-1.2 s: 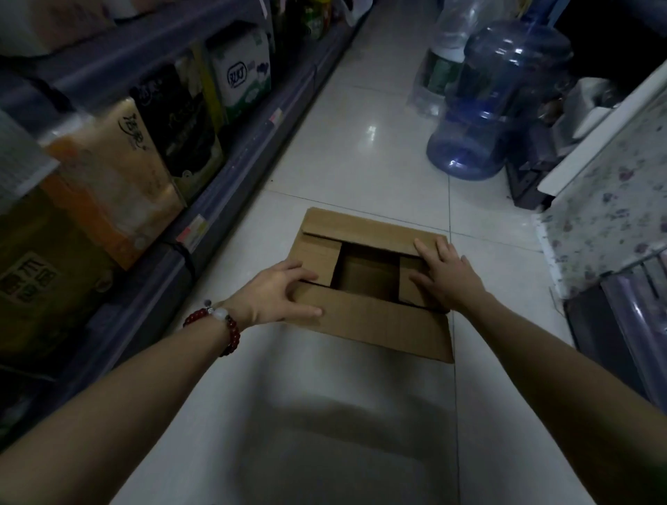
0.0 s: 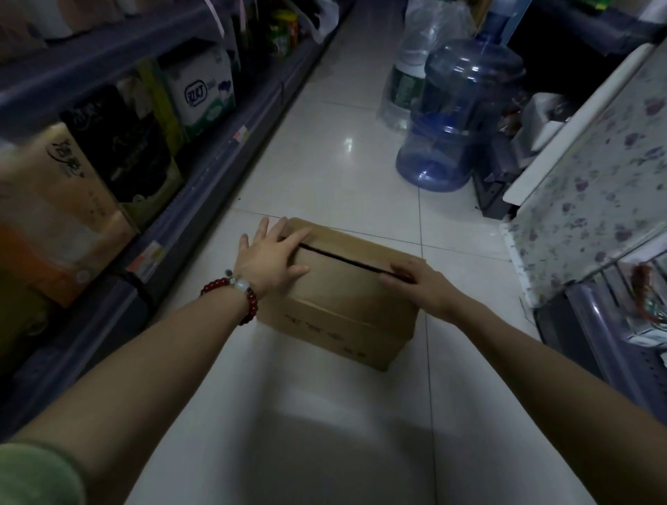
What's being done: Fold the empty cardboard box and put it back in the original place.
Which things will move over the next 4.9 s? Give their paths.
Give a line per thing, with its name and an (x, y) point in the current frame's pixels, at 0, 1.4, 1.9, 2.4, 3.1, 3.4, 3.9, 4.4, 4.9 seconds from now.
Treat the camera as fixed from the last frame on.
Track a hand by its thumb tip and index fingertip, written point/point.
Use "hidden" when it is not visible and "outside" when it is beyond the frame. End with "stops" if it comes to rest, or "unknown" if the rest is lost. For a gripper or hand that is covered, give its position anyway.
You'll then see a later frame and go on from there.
small brown cardboard box: (339, 295) outside hidden hidden outside outside outside outside (351, 60)
left hand: (310, 264)/(309, 224) outside unknown
right hand: (378, 276)/(383, 268) outside unknown

